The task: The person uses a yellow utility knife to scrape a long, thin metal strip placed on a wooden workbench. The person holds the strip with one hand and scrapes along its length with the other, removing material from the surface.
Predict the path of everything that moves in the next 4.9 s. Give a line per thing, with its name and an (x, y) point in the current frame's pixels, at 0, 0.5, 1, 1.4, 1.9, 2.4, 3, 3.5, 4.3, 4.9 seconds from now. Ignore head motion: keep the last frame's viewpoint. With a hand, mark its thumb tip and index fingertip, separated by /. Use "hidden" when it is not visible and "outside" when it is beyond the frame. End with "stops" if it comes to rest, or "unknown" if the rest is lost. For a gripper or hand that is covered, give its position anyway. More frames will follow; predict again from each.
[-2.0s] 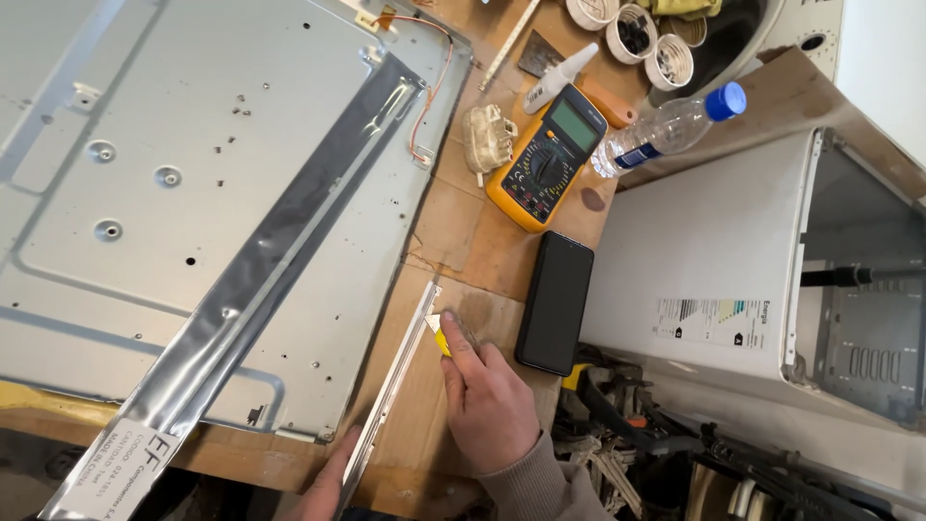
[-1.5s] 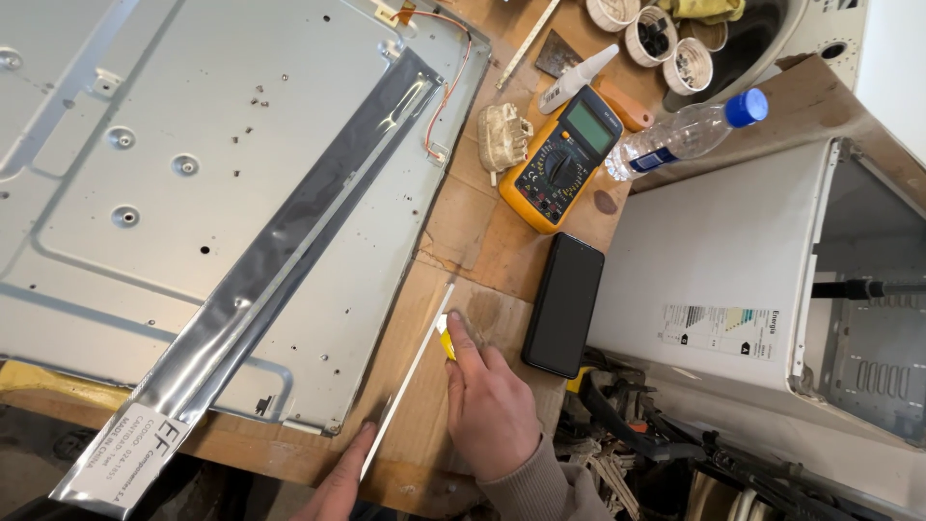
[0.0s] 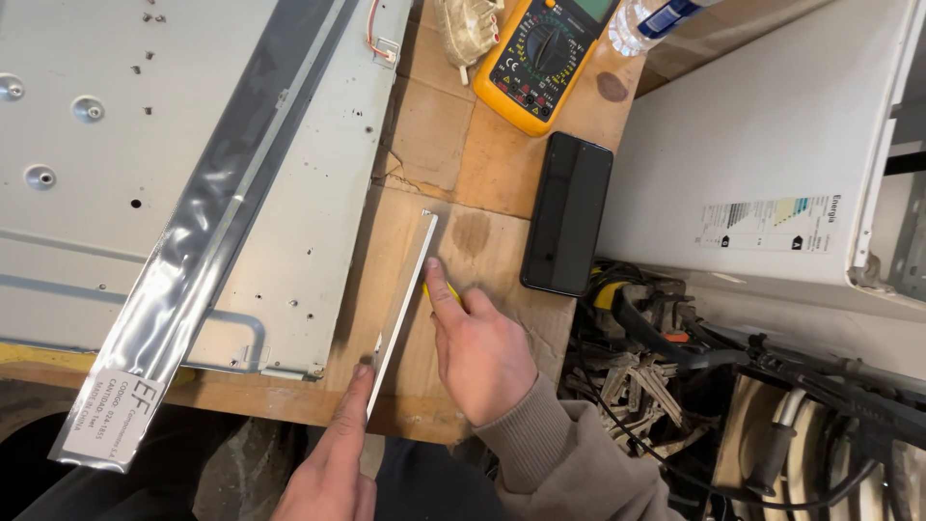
yellow utility knife: (446, 292) (431, 285) (424, 296) (431, 322) (430, 283) (423, 305) (433, 294) (440, 266) (435, 283) (436, 287)
left hand: (349, 470)/(360, 362) (346, 470)/(359, 360) (349, 462)/(356, 357) (351, 457)/(355, 356) (340, 464)/(353, 362) (337, 462)/(348, 350) (329, 467)/(333, 351) (330, 487)/(357, 380) (341, 477)/(358, 363) (331, 472)/(352, 366)
right hand: (439, 325)/(433, 260) (437, 310)/(435, 249) (435, 323)/(422, 263) (436, 354)/(415, 295) (443, 308)/(432, 248) (436, 326)/(419, 267) (441, 317)/(438, 260) (444, 288)/(441, 235) (443, 305)/(436, 242) (444, 311)/(436, 253)

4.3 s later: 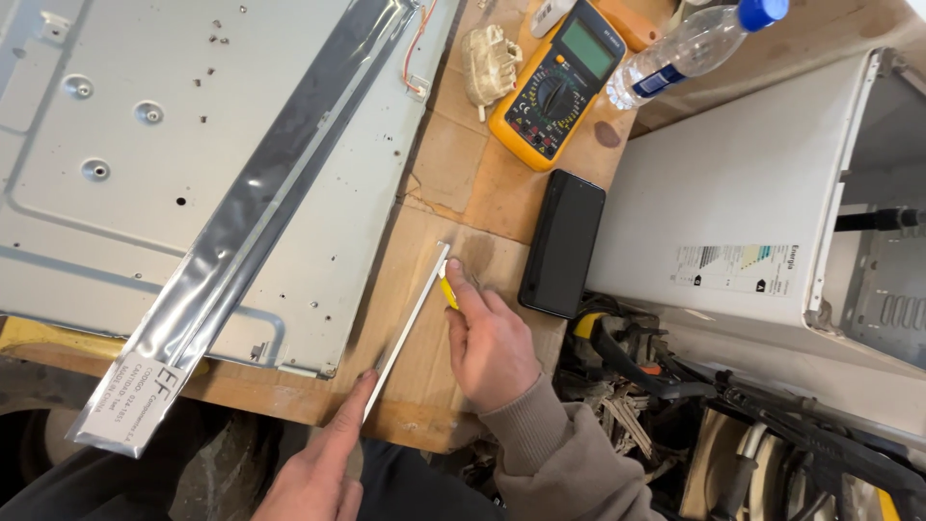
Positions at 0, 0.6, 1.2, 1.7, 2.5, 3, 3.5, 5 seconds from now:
yellow utility knife: (450, 295) (448, 300) (454, 290) (450, 302) (429, 350) (446, 302) stops
right hand: (455, 317)/(453, 259) (453, 323)/(451, 268) (455, 313)/(460, 256) (454, 322)/(448, 266) (438, 371)/(428, 313) (451, 318)/(448, 277) (448, 323)/(445, 280) (448, 327)/(444, 280)

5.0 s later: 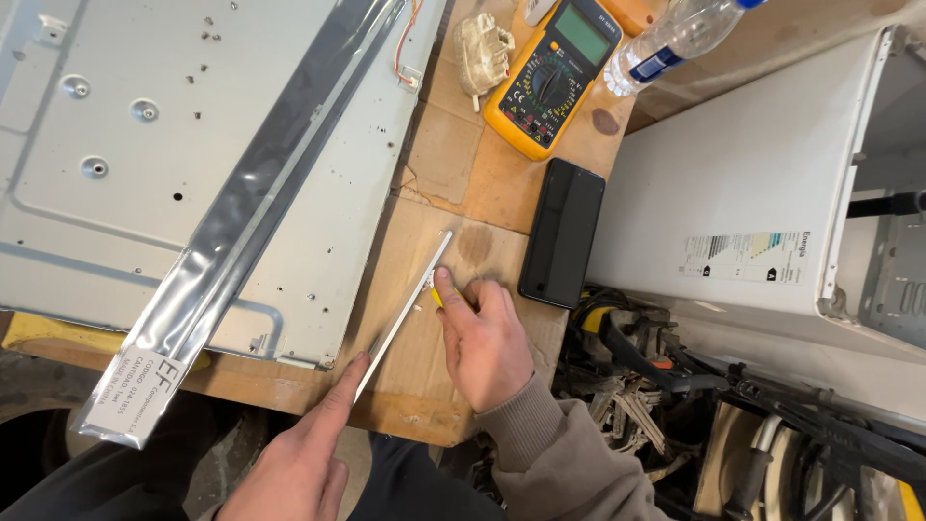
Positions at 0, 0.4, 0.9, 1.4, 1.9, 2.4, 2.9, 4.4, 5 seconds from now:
yellow utility knife: (437, 298) (429, 314) (436, 298) (441, 295) (432, 310) (439, 307) (429, 325) (437, 301) (440, 306)
right hand: (443, 318)/(438, 271) (438, 333)/(430, 287) (442, 314)/(438, 269) (445, 312)/(443, 269) (440, 329)/(432, 284) (449, 324)/(442, 279) (436, 343)/(429, 295) (448, 319)/(440, 271) (452, 325)/(444, 276)

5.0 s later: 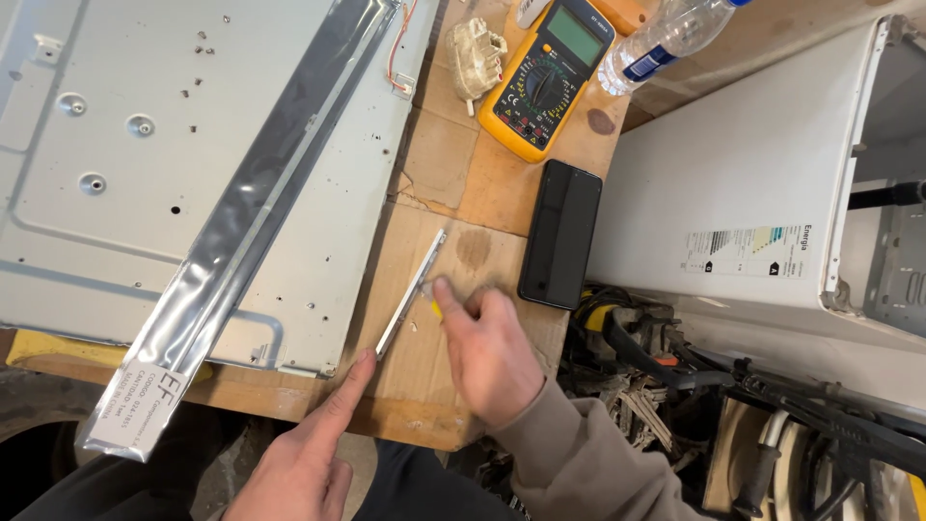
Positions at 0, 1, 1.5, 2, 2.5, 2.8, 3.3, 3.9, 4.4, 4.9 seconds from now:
yellow utility knife: (437, 310) (414, 343) (411, 355) (426, 343) (440, 339) (508, 387) (524, 379) (506, 417) (493, 444) (468, 405)
long thin metal strip: (396, 318) (395, 321) (390, 320) (390, 315) (390, 310) (385, 310) (401, 318) (356, 326) (345, 333) (351, 327)
left hand: (332, 464)/(369, 344) (329, 466)/(367, 344) (328, 471)/(362, 348) (329, 461)/(365, 341) (332, 461)/(358, 338) (326, 453)/(351, 337) (331, 465)/(357, 362) (307, 467)/(314, 343) (304, 468)/(303, 332) (306, 465)/(313, 329)
right hand: (449, 328)/(440, 280) (424, 364)/(415, 313) (426, 378)/(414, 328) (436, 363)/(423, 318) (439, 353)/(432, 305) (500, 400)/(503, 356) (521, 389)/(508, 362) (459, 466)/(457, 463) (467, 429)/(474, 411) (462, 401)/(453, 352)

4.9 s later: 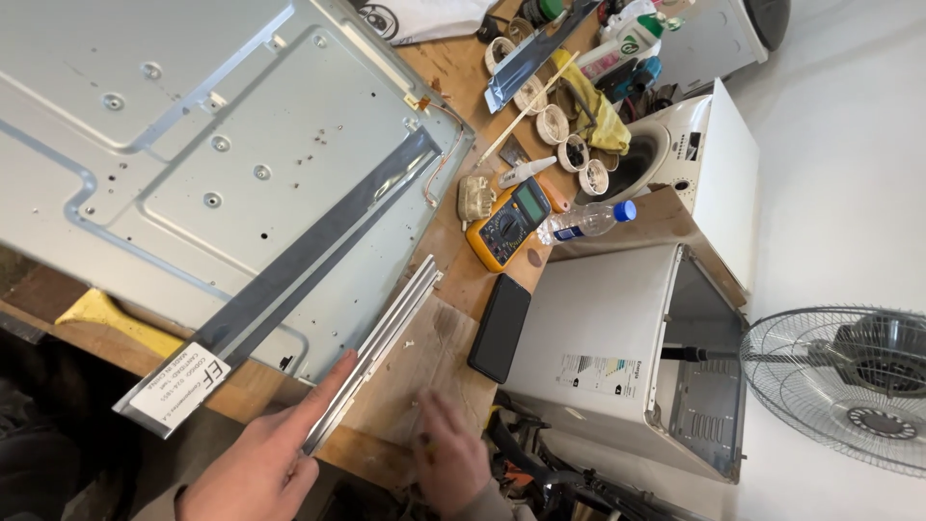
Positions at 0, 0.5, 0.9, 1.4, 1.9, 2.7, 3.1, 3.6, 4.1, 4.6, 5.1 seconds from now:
yellow utility knife: (425, 440) (443, 446) (455, 450) (436, 362) (425, 350) (425, 369) (421, 377) (419, 384) (419, 365) (421, 376) (404, 380)
long thin metal strip: (373, 350) (381, 354) (398, 343) (408, 353) stops
left hand: (304, 460)/(349, 345) (314, 460)/(357, 353) (343, 459)/(354, 376) (346, 465)/(374, 375) stops
right hand: (419, 437)/(422, 393) (398, 462)/(388, 439) (439, 427)/(452, 415) (435, 365)/(437, 345) (426, 353)/(430, 334) (414, 363)/(420, 344) (409, 370)/(415, 350) (409, 378)/(414, 357) (414, 367)/(420, 347) (409, 372)/(414, 352) (404, 384)/(405, 364)

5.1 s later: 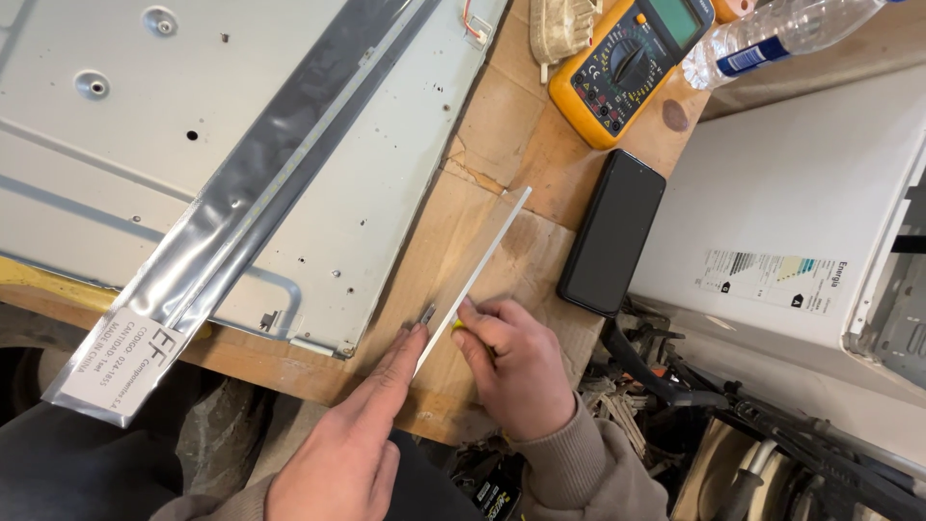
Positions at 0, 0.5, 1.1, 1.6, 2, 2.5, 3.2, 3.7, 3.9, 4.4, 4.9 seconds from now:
yellow utility knife: (460, 327) (466, 316) (462, 325) (462, 358) (461, 358) (457, 320) (472, 387) (467, 388) (464, 386) (465, 381) (450, 329)

